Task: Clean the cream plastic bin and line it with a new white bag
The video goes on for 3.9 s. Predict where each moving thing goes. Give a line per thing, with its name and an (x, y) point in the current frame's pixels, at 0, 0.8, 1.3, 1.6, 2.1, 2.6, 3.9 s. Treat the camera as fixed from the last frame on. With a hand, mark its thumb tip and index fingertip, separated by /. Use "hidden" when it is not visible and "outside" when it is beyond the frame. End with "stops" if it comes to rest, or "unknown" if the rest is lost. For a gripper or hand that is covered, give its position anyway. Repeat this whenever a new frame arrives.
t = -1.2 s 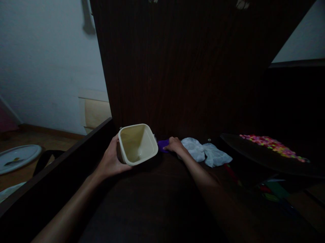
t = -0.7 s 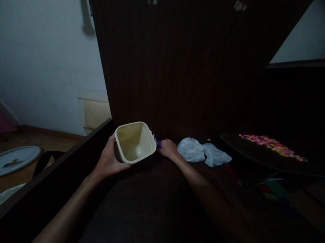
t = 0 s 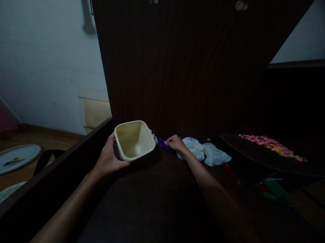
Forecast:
cream plastic bin: (134, 140) (137, 142) (143, 148) (158, 150) (164, 162) (164, 168) (164, 172)
purple cloth: (163, 144) (165, 144) (172, 144) (157, 177) (157, 195) (163, 172) (162, 192)
left hand: (134, 158)/(121, 130) (134, 160)/(123, 132) (142, 166)/(132, 135) (153, 173)/(148, 142) (156, 182)/(153, 150) (157, 190)/(153, 155) (159, 191)/(154, 157)
right hand: (163, 143)/(164, 142) (166, 136)/(167, 137) (173, 139)/(172, 132) (161, 171)/(152, 169) (157, 187)/(158, 186) (142, 226)/(149, 173) outside/(155, 193)

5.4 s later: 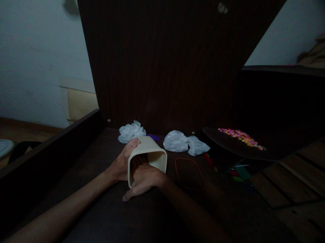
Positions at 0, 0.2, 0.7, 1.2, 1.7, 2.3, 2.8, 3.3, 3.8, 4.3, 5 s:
purple cloth: hidden (143, 161) (136, 175) (144, 164) (147, 162) (151, 170) (151, 169) (151, 168) (151, 168) (150, 171) (148, 176)
left hand: (142, 172)/(137, 147) (141, 167)/(137, 144) (141, 169)/(136, 141) (142, 168)/(137, 143) (143, 166)/(138, 142) (145, 172)/(141, 143) (145, 173)/(139, 145) (143, 166)/(138, 143) (146, 175)/(141, 142) (145, 174)/(142, 147) (145, 175)/(141, 144)
right hand: (122, 205)/(131, 176) (119, 215)/(126, 165) (121, 220)/(134, 168) (112, 219)/(125, 165) (121, 207)/(125, 169) (129, 220)/(144, 169) (128, 203)/(139, 176) unknown

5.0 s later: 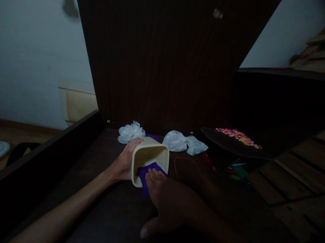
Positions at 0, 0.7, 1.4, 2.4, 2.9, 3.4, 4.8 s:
purple cloth: (148, 175) (146, 162) (156, 165) (142, 175) (147, 164) hidden hidden
right hand: (141, 224)/(142, 176) (136, 214)/(135, 179) (141, 218)/(140, 177) (134, 234)/(133, 177) (137, 217)/(138, 168) unknown

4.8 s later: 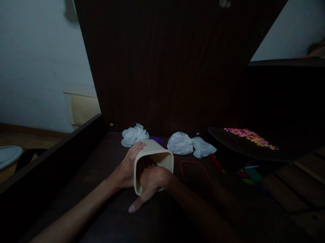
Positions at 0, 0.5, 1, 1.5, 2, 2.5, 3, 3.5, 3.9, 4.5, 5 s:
purple cloth: hidden (144, 181) hidden hidden hidden (148, 177) (147, 171) (145, 165) (140, 176) (150, 167) (139, 174)
left hand: (148, 175)/(144, 149) (147, 174)/(141, 145) (150, 176)/(145, 148) (150, 178)/(146, 150) (148, 176)/(144, 147) (147, 175)/(142, 145) (148, 176)/(143, 147) (144, 174)/(139, 145) (145, 173)/(139, 144) (149, 178)/(144, 147) (142, 176)/(139, 144)
right hand: (133, 219)/(138, 183) (143, 220)/(136, 182) unknown

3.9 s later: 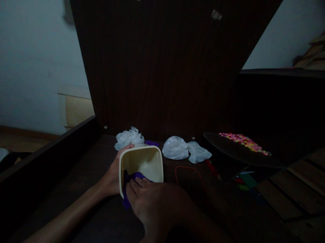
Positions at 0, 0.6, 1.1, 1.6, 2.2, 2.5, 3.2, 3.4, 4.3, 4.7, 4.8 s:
cream plastic bin: (141, 169) (145, 171) (140, 167) (147, 154) (144, 165) (142, 164) (145, 169) stops
purple cloth: (132, 183) (143, 173) (131, 180) (134, 171) (124, 173) (128, 178) hidden hidden hidden (137, 180) (138, 184)
left hand: (137, 179)/(132, 149) (141, 184)/(137, 152) (134, 182)/(132, 148) (136, 175)/(131, 146) (136, 173)/(129, 149) (136, 174)/(131, 150) (140, 188)/(138, 156) stops
right hand: (133, 195)/(124, 184) outside/(138, 188) (128, 223)/(125, 185) (141, 187)/(138, 178) (125, 192)/(125, 169) (117, 219)/(125, 175) (129, 227)/(133, 178) (126, 234)/(130, 189) (130, 183)/(134, 181) (136, 203)/(132, 195) (138, 209)/(132, 194)

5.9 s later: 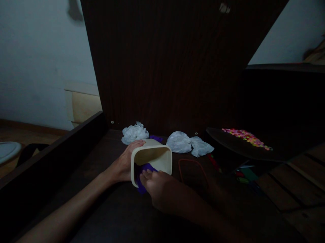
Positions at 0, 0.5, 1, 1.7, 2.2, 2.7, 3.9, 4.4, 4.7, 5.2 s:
purple cloth: (144, 173) (144, 174) (143, 174) (146, 176) (148, 178) hidden hidden (152, 175) (151, 176) (149, 178)
right hand: (150, 189)/(142, 185) (142, 171)/(145, 172) (150, 190)/(140, 179) (147, 171)/(145, 174) (153, 192)/(148, 191) (145, 171)/(139, 171) (138, 173)/(136, 173) (154, 193)/(150, 189) (144, 173)/(144, 175) (149, 196)/(143, 185)

